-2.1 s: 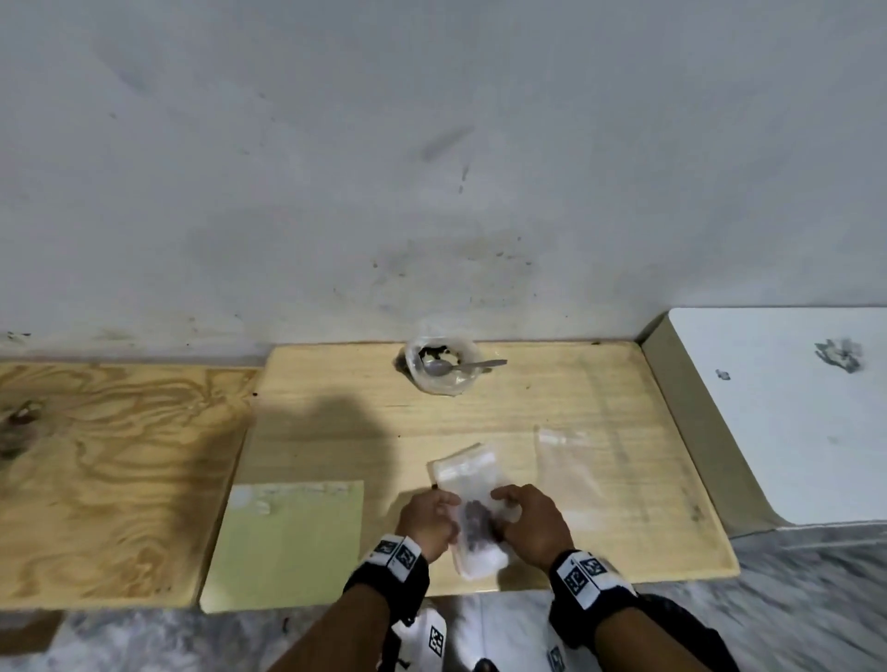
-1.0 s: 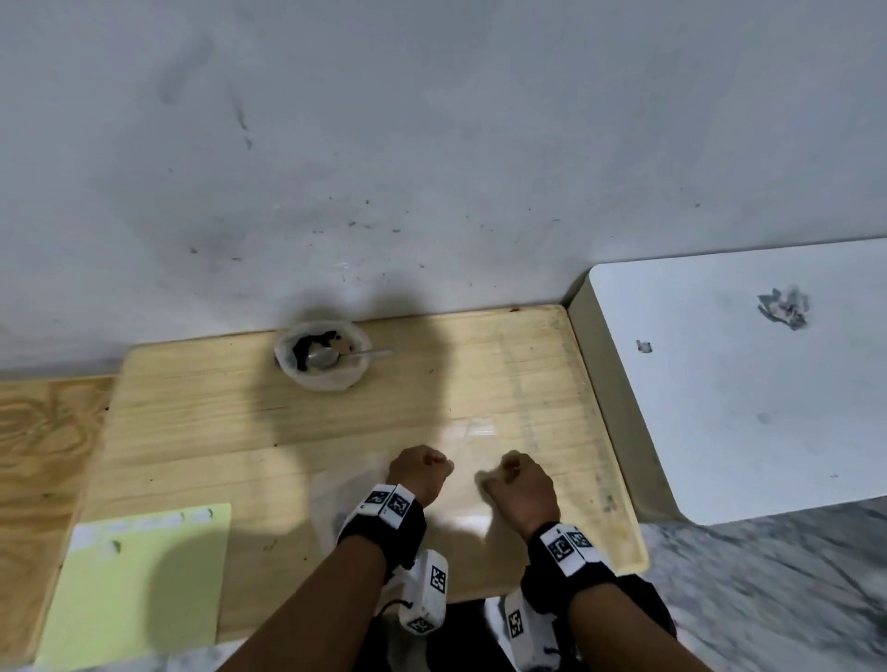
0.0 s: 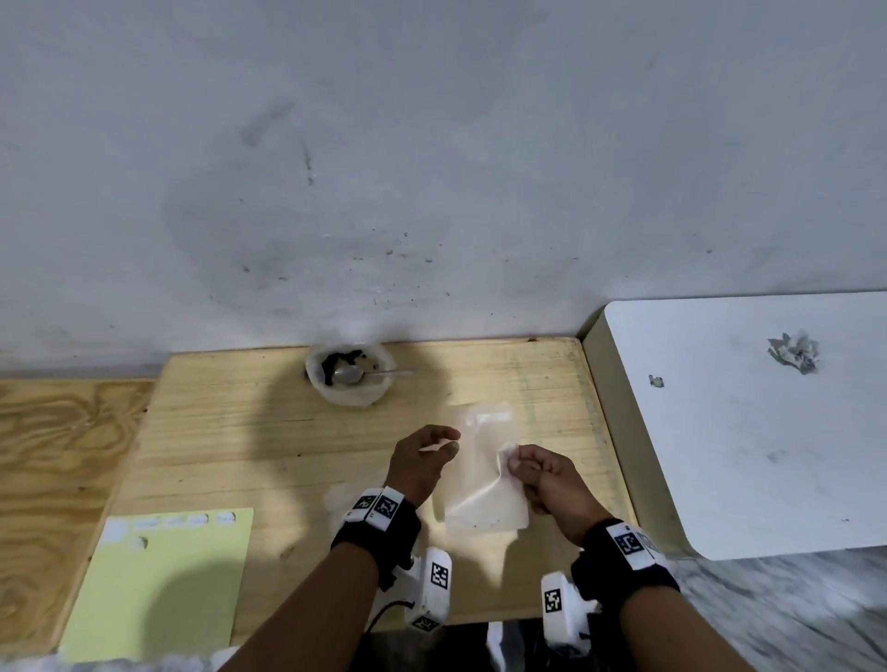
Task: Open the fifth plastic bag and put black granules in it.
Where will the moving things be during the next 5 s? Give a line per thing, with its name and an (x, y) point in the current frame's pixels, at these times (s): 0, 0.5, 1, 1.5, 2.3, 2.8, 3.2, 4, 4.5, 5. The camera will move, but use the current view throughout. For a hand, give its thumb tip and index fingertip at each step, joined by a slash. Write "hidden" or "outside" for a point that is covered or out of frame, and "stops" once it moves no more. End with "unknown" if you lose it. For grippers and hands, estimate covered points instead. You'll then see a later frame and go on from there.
translucent zip plastic bag: (481, 470) (397, 439) (249, 397) (198, 447) (215, 411) (242, 417) (291, 384) (326, 388) (323, 381) (317, 381)
left hand: (453, 448)/(458, 440) (374, 408)/(401, 408) (264, 376)/(258, 380) (210, 395)/(179, 423) (235, 456)/(240, 349) (258, 449)/(260, 385) (313, 395)/(297, 361) (344, 406)/(330, 361) (343, 401)/(335, 362) (335, 398)/(326, 369)
right hand: (512, 466)/(508, 465) (436, 436)/(423, 421) (257, 421)/(265, 400) (250, 393)/(241, 408) (201, 425)/(227, 408) (315, 409)/(308, 399) (381, 378)/(399, 378) (381, 371)/(387, 379) stops

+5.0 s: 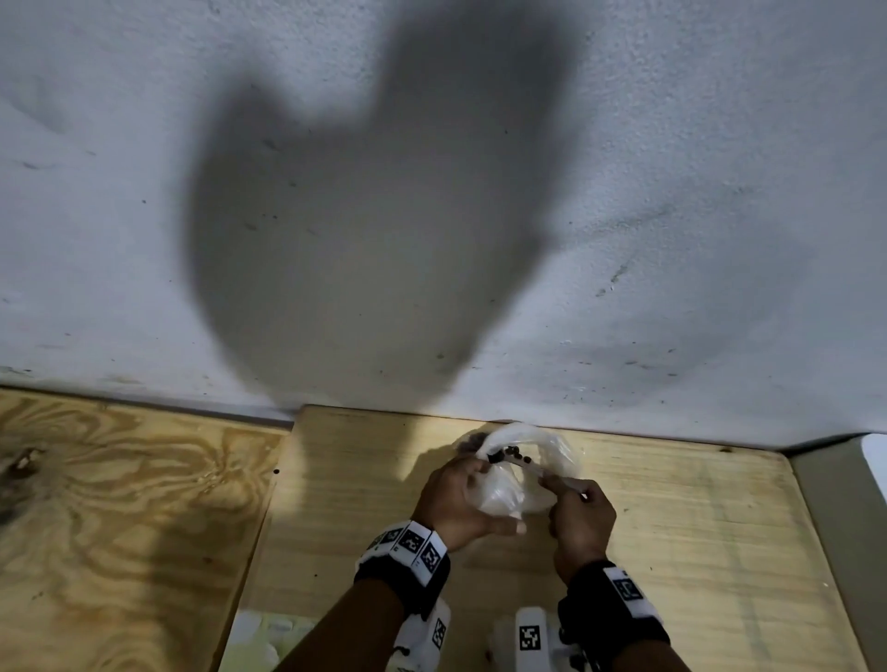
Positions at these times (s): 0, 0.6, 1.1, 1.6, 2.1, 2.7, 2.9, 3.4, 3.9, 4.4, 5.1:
translucent zip plastic bag: (495, 493) (477, 475) (478, 477) (478, 480) (506, 504) (482, 478) (472, 477) (471, 485) (478, 487) (486, 492) (494, 492)
metal spoon: (536, 474) (571, 467) (561, 473) (564, 467) (528, 481) (531, 472) (555, 475) (571, 508) (557, 507) (572, 482) (531, 477)
left hand: (527, 530)/(493, 467) (505, 515)/(481, 450) (507, 512)/(482, 452) (514, 513)/(490, 454) (528, 545)/(503, 460) (510, 515)/(480, 449) (501, 511)/(471, 441) (508, 515)/(476, 448) (512, 516)/(475, 452) (519, 535)/(480, 458) (521, 528)/(492, 448)
right hand: (546, 477)/(555, 488) (601, 471)/(610, 485) (563, 461)/(585, 472) (584, 471)/(596, 491) (540, 486)/(557, 504) (563, 483)/(576, 494) (591, 484)/(610, 502) (600, 505)/(621, 528) (572, 498)/(591, 515) (591, 482)/(603, 496) (551, 485)/(572, 504)

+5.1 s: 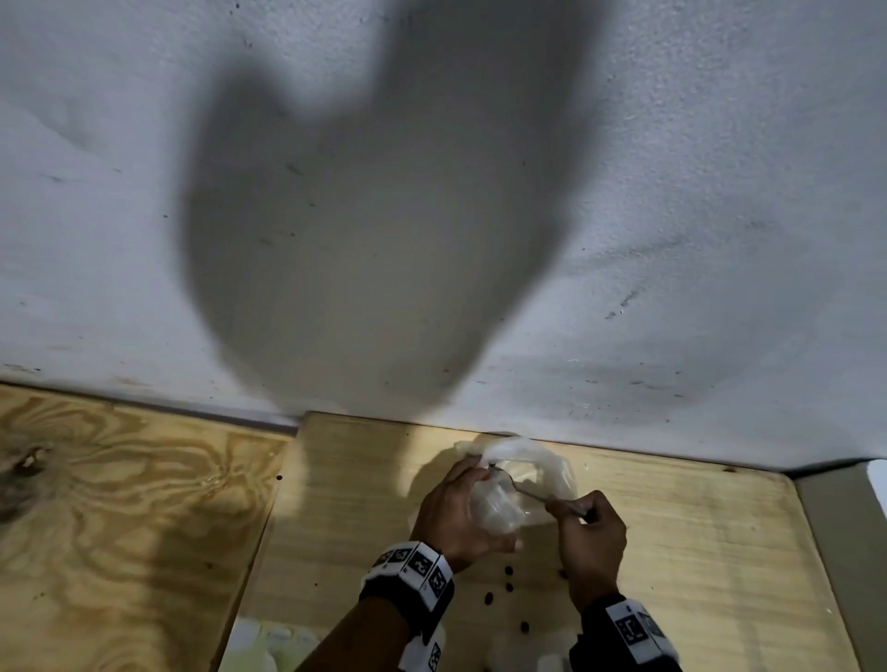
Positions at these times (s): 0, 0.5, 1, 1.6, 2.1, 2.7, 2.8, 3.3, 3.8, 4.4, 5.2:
translucent zip plastic bag: (496, 507) (501, 531) (483, 489) (497, 507) (489, 528) (458, 508) (459, 512) (504, 522) (497, 519) (459, 500) (502, 527)
metal spoon: (535, 496) (528, 490) (536, 484) (537, 479) (551, 483) (548, 484) (547, 483) (538, 481) (536, 480) (546, 478) (534, 487)
left hand: (522, 545)/(495, 462) (522, 575)/(500, 493) (507, 529)/(476, 460) (522, 550)/(496, 474) (511, 575)/(490, 495) (498, 509)/(479, 458) (502, 510)/(482, 459) (527, 570)/(506, 485) (523, 567)/(499, 485) (500, 492)/(483, 454) (525, 568)/(505, 482)
right hand: (553, 501)/(573, 521) (532, 498)/(542, 512) (564, 495)/(585, 511) (553, 484)/(570, 503) (553, 481)/(576, 501) (576, 495)/(592, 509) (570, 493)/(581, 507) (550, 487)/(554, 499) (547, 489)/(555, 498) (567, 487)/(578, 501) (549, 505)/(546, 510)

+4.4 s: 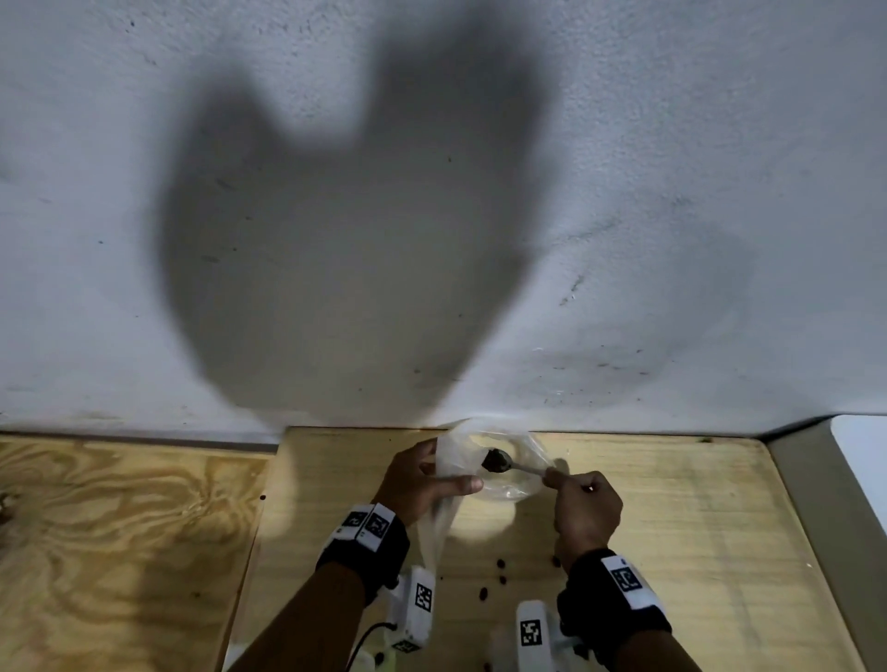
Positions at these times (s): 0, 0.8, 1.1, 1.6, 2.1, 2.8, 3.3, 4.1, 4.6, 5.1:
translucent zip plastic bag: (441, 502) (487, 523) (485, 515) (441, 502) (443, 505) (438, 499) (425, 487) (429, 488) (464, 503) (468, 504)
metal spoon: (528, 470) (517, 480) (517, 475) (528, 470) (518, 458) (530, 471) (516, 468) (487, 463) (505, 469) (517, 469)
left hand: (480, 488)/(462, 452) (512, 561)/(487, 478) (510, 556)/(483, 473) (484, 487)/(461, 445) (486, 492)/(466, 456) (476, 487)/(459, 448) (450, 467)/(440, 448) (447, 466)/(443, 454) (492, 536)/(469, 473) (497, 543)/(463, 465)
right hand: (550, 476)/(561, 489) (533, 496)/(531, 501) (529, 487)/(540, 496) (546, 478)/(558, 493) (537, 465)/(544, 477) (559, 486)/(574, 497) (541, 474)/(556, 486) (504, 468)/(511, 481) (517, 478)/(530, 490) (533, 480)/(552, 495)

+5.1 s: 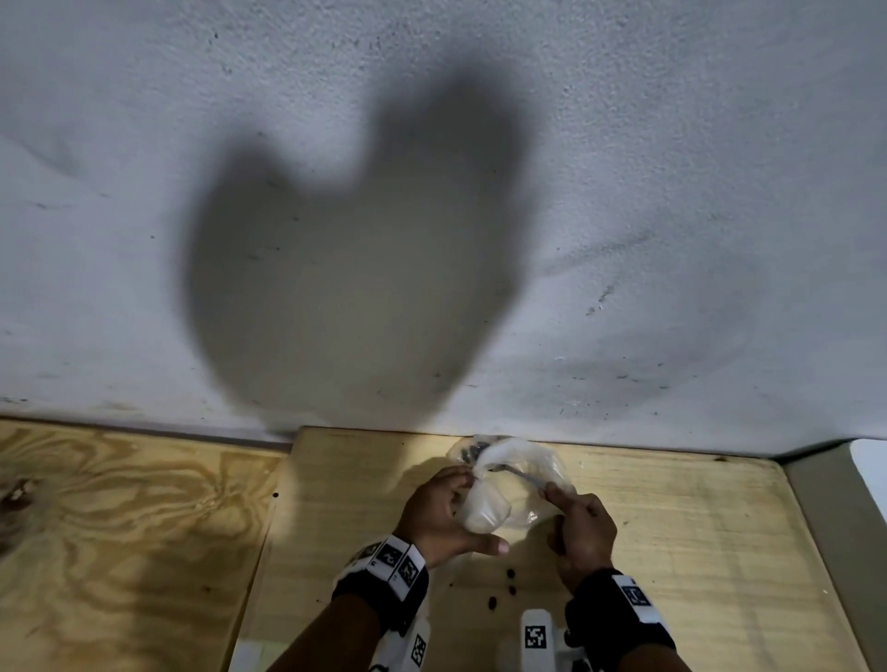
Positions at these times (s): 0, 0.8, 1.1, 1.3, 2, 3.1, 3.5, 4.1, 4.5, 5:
translucent zip plastic bag: (481, 510) (497, 523) (495, 519) (494, 517) (460, 500) (486, 530) (476, 518) (459, 502) stops
metal spoon: (529, 478) (523, 488) (527, 487) (530, 487) (549, 488) (528, 490) (530, 491) (554, 491) (539, 482) (506, 452)
left hand: (510, 550)/(476, 472) (523, 569)/(496, 482) (521, 566)/(495, 482) (521, 562)/(493, 476) (498, 518)/(476, 461) (510, 573)/(486, 481) (510, 562)/(483, 475) (493, 530)/(460, 462) (505, 540)/(469, 466) (502, 528)/(473, 472)
right hand: (545, 489)/(564, 505) (537, 500)/(543, 515) (538, 501)/(547, 507) (543, 501)/(556, 510) (580, 506)/(603, 521) (537, 496)/(547, 513) (548, 500)/(569, 520) (590, 514)/(614, 532) (584, 485)/(608, 500) (515, 454)/(542, 452)

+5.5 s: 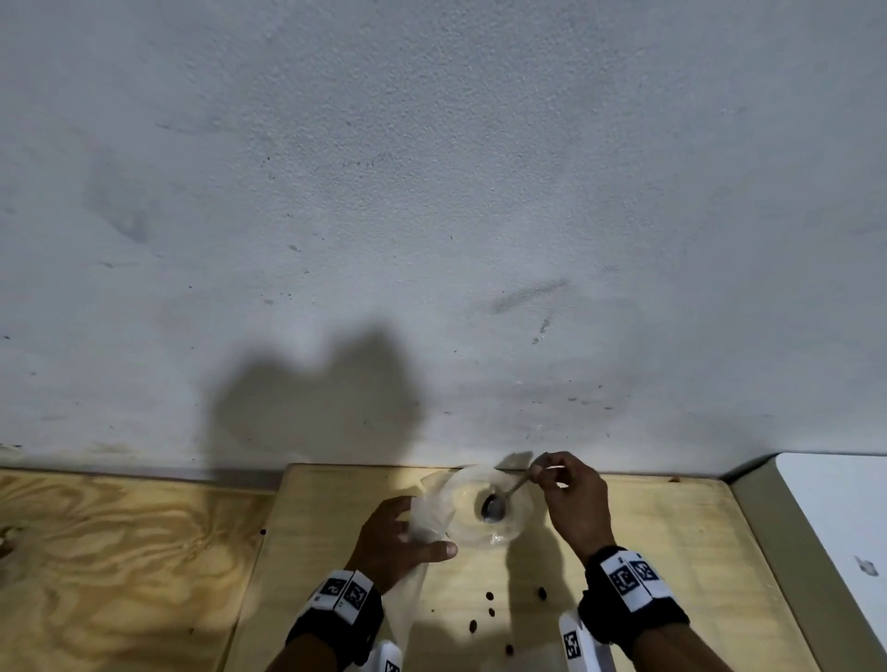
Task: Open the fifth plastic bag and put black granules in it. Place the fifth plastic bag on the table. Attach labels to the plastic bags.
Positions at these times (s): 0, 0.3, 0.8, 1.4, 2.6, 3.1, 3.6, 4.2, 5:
translucent zip plastic bag: (416, 557) (397, 574) (445, 623) outside outside outside outside outside outside
small white label: hidden hidden hidden hidden hidden outside outside (192, 643) (208, 660)
left hand: (455, 552)/(421, 499) (439, 570)/(416, 515) (485, 623)/(478, 536) (528, 622)/(522, 635) outside/(401, 631) outside/(140, 668) (120, 671)/(128, 630) outside/(183, 631) (198, 662)/(195, 641)
right hand: (539, 473)/(535, 471) (544, 490)/(562, 461) (486, 574)/(489, 589) (583, 645)/(603, 664) outside outside outside (205, 649)/(196, 661) (220, 655)/(266, 653)

